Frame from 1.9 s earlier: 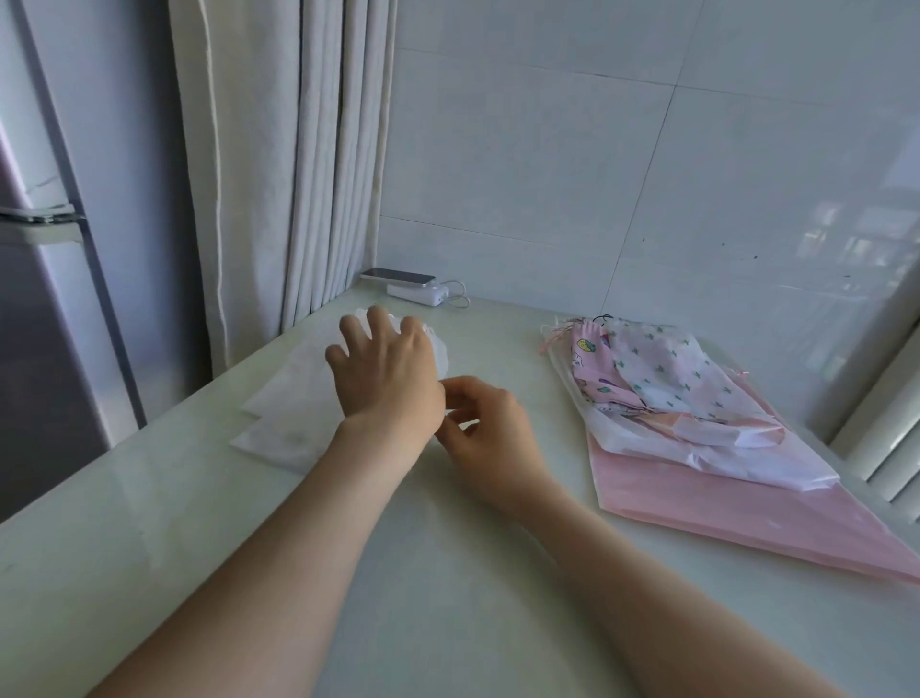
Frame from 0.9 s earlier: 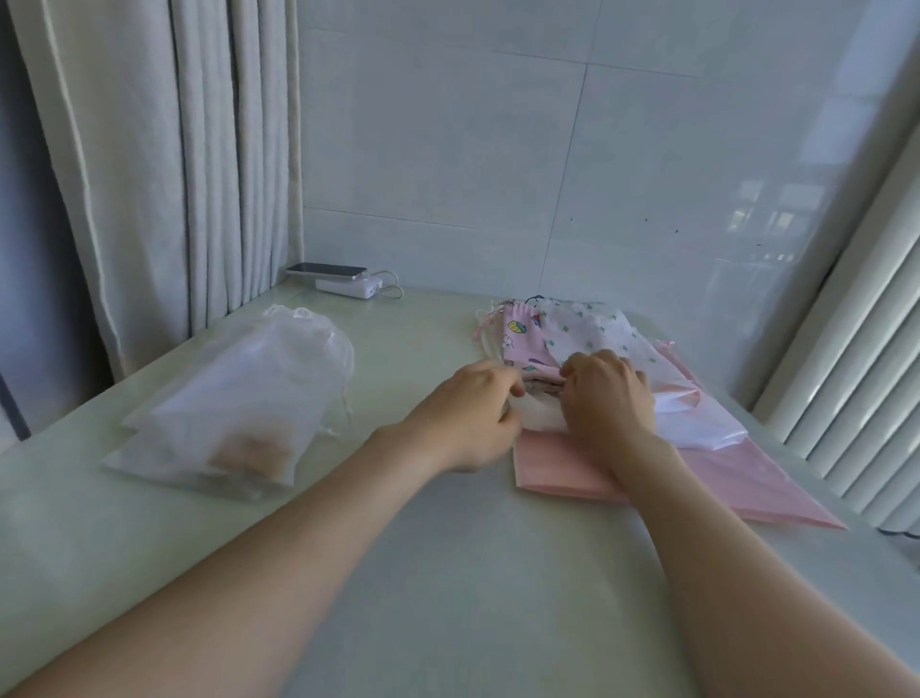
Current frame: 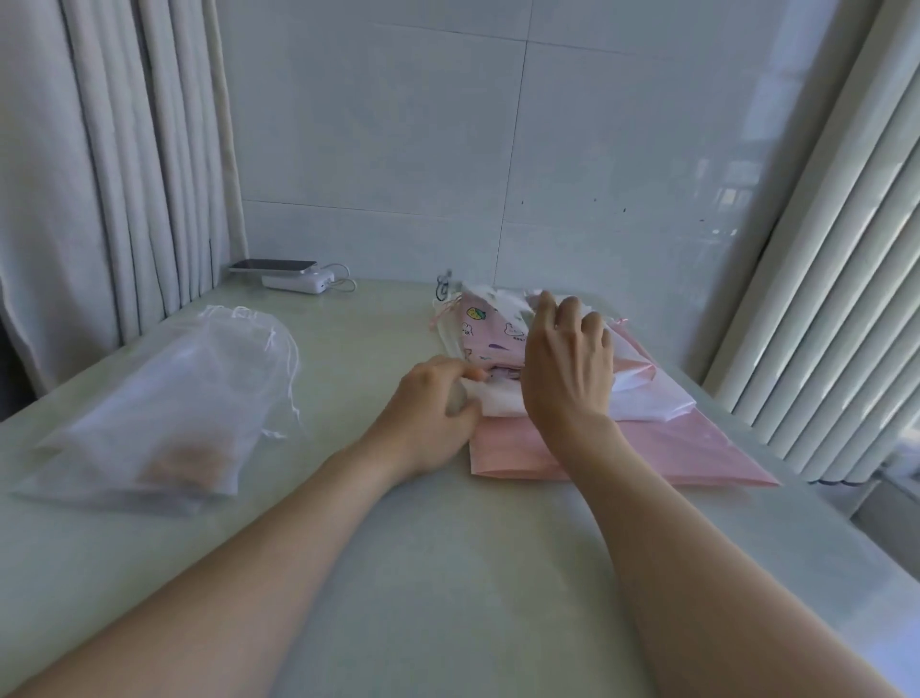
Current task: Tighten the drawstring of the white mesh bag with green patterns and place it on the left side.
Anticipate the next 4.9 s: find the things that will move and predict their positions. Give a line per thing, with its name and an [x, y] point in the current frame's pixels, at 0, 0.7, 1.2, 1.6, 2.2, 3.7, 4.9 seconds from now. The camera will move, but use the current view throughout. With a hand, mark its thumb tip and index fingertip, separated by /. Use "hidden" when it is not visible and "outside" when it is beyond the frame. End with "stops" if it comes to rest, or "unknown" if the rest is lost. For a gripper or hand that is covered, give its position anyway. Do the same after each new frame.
white drawstring bag with green cactus print: [520, 314] [411, 339] [416, 377] [407, 383] [440, 377] [414, 368] [410, 385]
left hand: [471, 401]/[481, 376] [355, 343]/[359, 282] [366, 380]/[381, 337] [388, 395]/[390, 369] [440, 382]/[428, 354] [298, 320]/[322, 358] [340, 303]/[326, 348]
right hand: [566, 353]/[558, 321] [506, 360]/[488, 348] [498, 369]/[497, 353] [446, 353]/[443, 340] [481, 372]/[472, 327] [546, 355]/[546, 335] [504, 359]/[489, 342]

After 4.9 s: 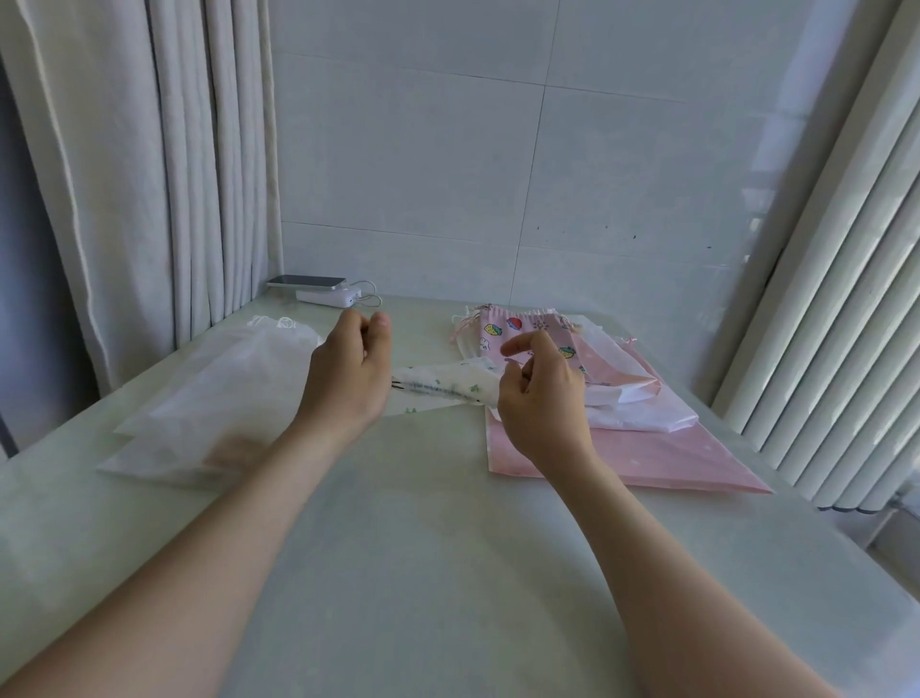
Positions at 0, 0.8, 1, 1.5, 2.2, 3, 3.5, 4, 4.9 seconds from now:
white drawstring bag with green cactus print: [438, 387] [440, 393] [442, 394] [434, 403] [441, 408] [445, 420] [450, 422] [431, 431] [434, 432]
left hand: [379, 315]/[365, 354] [388, 359]/[352, 331] [396, 363]/[371, 349] [371, 365]/[381, 348] [409, 358]/[422, 349] [428, 374]/[420, 391] [429, 366]/[423, 386] [399, 377]/[397, 396] [432, 356]/[438, 359]
right hand: [520, 369]/[507, 353] [537, 374]/[527, 369] [531, 379]/[524, 390] [467, 403]/[472, 403] [454, 419]/[461, 435] [473, 420]/[469, 430] [490, 386]/[475, 382] [452, 431]/[442, 424] [460, 425]/[450, 427]

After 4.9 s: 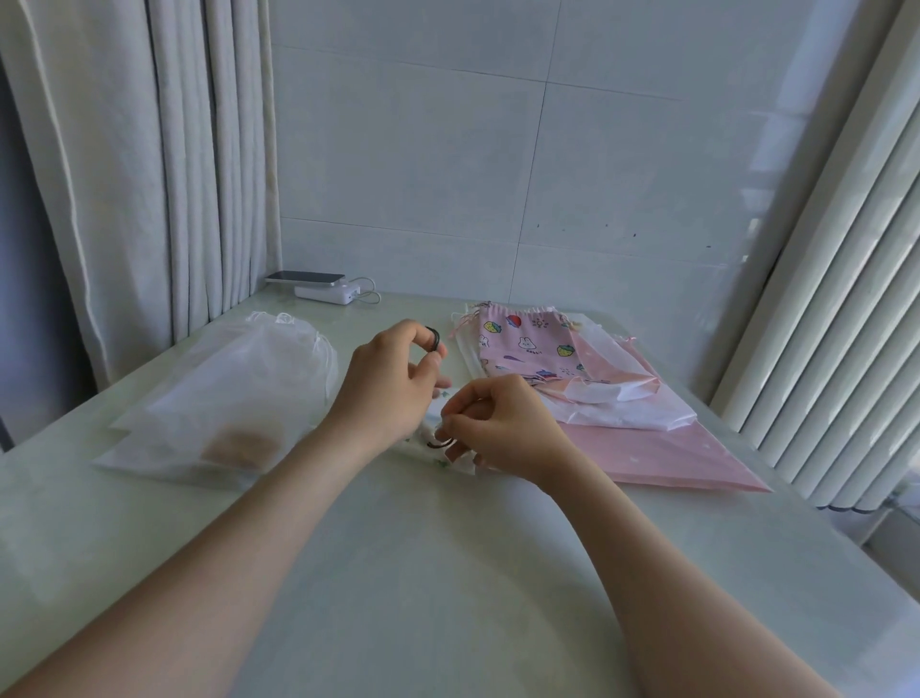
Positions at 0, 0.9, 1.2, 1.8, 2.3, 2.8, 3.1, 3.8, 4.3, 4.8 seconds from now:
white drawstring bag with green cactus print: [433, 429] [453, 431] [447, 422] [446, 436] [421, 429] [440, 419] [444, 418] [446, 414] [457, 422] [444, 418]
left hand: [431, 352]/[437, 355] [445, 391]/[459, 379] [421, 368]/[428, 382] [464, 394]/[465, 417] [453, 370]/[454, 392] [432, 391]/[427, 344] [406, 373]/[438, 368] [411, 330]/[421, 383] [447, 367]/[450, 397] [408, 374]/[405, 381]
right hand: [459, 421]/[449, 424] [471, 373]/[465, 386] [492, 382]/[478, 393] [479, 360]/[477, 328] [437, 395]/[452, 349] [473, 382]/[463, 389] [465, 377]/[450, 389] [475, 369]/[464, 382] [461, 367]/[450, 386] [471, 373]/[457, 375]

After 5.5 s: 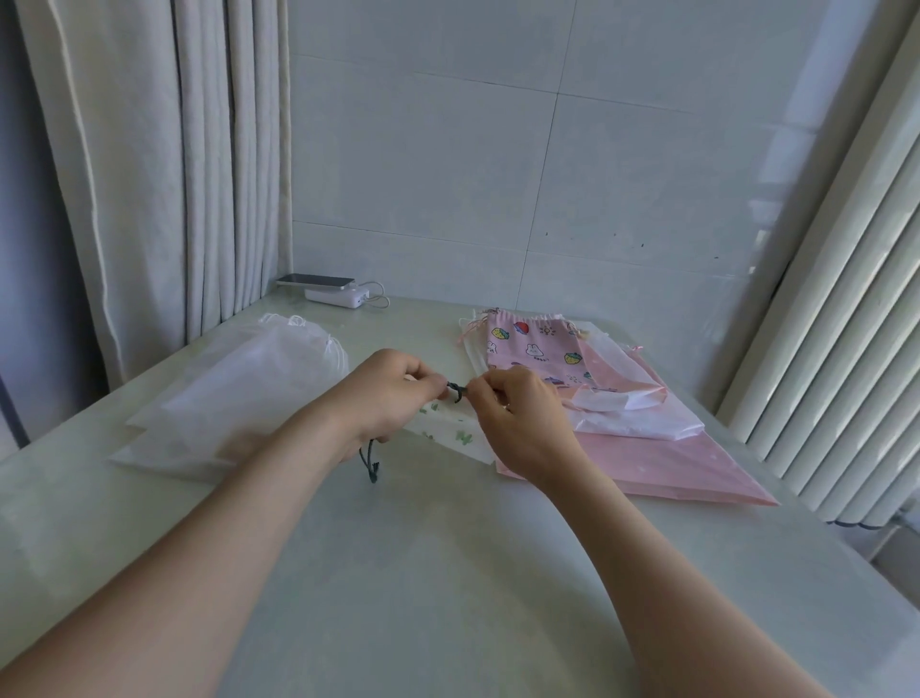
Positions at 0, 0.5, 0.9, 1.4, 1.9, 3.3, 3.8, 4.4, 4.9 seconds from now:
white drawstring bag with green cactus print: [450, 419] [459, 410] [459, 414] [461, 416] [464, 425] [454, 444] [451, 444] [447, 444] [447, 457]
left hand: [441, 377]/[447, 398] [440, 379]/[436, 383] [456, 374]/[439, 398] [462, 362]/[453, 388] [452, 338]/[454, 370] [454, 365]/[452, 387] [467, 393]/[470, 400] [453, 392]/[455, 408] [469, 424]/[463, 438]
right hand: [481, 387]/[473, 413] [475, 366]/[491, 390] [486, 370]/[499, 386] [466, 369]/[512, 388] [468, 387]/[508, 394] [469, 372]/[475, 389] [488, 375]/[486, 386] [493, 393]/[528, 421] [506, 335]/[510, 373]

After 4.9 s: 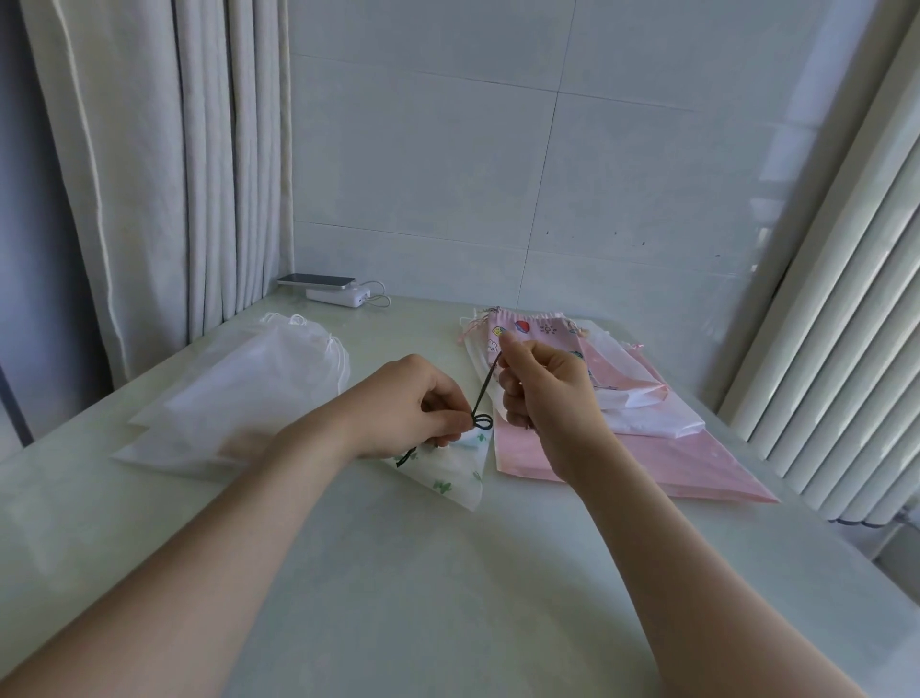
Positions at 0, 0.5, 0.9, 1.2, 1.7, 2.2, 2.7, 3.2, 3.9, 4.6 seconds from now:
white drawstring bag with green cactus print: [447, 455] [442, 447] [441, 438] [447, 434] [454, 432] [451, 423] [458, 426] [448, 415] stops
left hand: [469, 422]/[464, 436] [458, 398]/[454, 423] [456, 382]/[462, 403] [461, 382]/[466, 400] [461, 395]/[469, 390] [428, 379]/[449, 385] [463, 390]/[467, 381] [418, 329]/[412, 372] [469, 368]/[451, 386] [427, 362]/[429, 374]
right hand: [506, 333]/[510, 371] [488, 380]/[476, 366] [448, 407]/[450, 391] [456, 394]/[446, 383] [478, 386]/[461, 385] [474, 388]/[459, 395] [479, 384]/[468, 393] [485, 373]/[477, 385] [482, 373]/[472, 383] [474, 381]/[466, 379]

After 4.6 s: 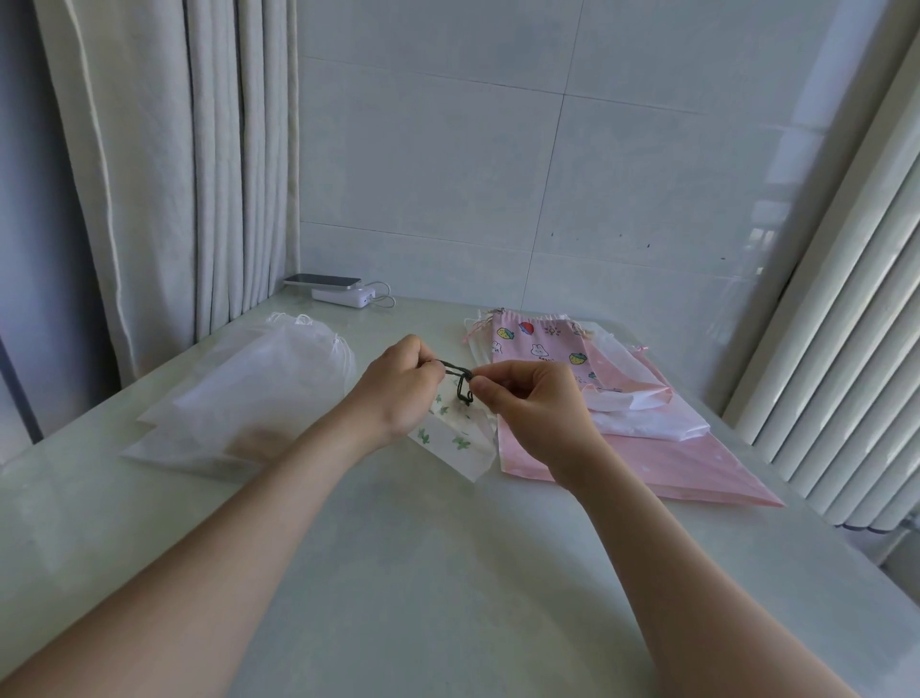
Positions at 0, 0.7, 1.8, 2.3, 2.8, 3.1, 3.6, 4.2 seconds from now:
white drawstring bag with green cactus print: [456, 422] [458, 412] [478, 407] [465, 402] [476, 416] [475, 417] [472, 411] [475, 410]
left hand: [432, 362]/[434, 374] [409, 370]/[395, 389] [427, 375]/[414, 403] [399, 374]/[378, 386] [479, 384]/[470, 379] [477, 388]/[467, 379] [473, 376]/[450, 387] [452, 368]/[437, 396]
right hand: [479, 382]/[471, 380] [510, 399]/[514, 420] [535, 375]/[523, 370] [534, 369]/[531, 362] [517, 360]/[523, 361] [521, 359]/[528, 359] [528, 362]/[531, 362] [530, 378]/[538, 376]

